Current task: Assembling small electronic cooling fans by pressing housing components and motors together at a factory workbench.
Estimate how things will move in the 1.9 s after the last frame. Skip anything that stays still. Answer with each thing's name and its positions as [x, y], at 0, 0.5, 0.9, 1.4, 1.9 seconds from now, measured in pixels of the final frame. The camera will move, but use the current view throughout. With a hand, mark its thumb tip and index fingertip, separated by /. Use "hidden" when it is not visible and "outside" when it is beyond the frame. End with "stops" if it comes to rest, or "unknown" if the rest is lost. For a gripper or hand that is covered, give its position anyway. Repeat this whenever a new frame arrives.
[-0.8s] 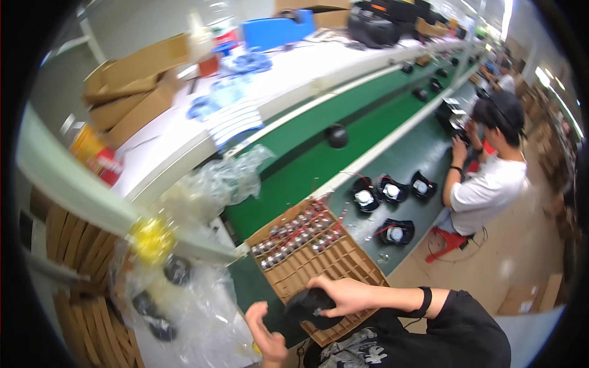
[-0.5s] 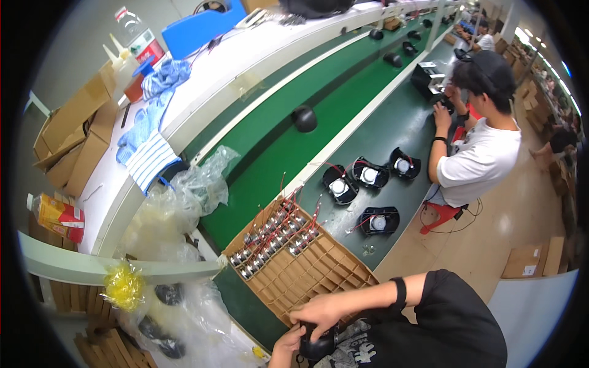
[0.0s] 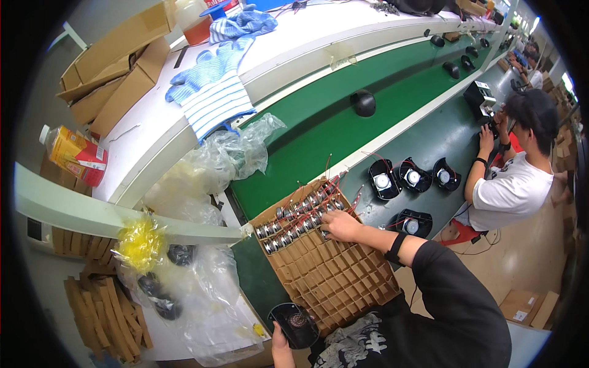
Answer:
small silver motor with red wires: [327, 234] [340, 246] [316, 280] [330, 282] [292, 330]
right hand: [328, 238]/[326, 230] [348, 254]/[351, 250] [320, 281]/[320, 278] [337, 286]/[328, 274] [307, 336]/[289, 325]

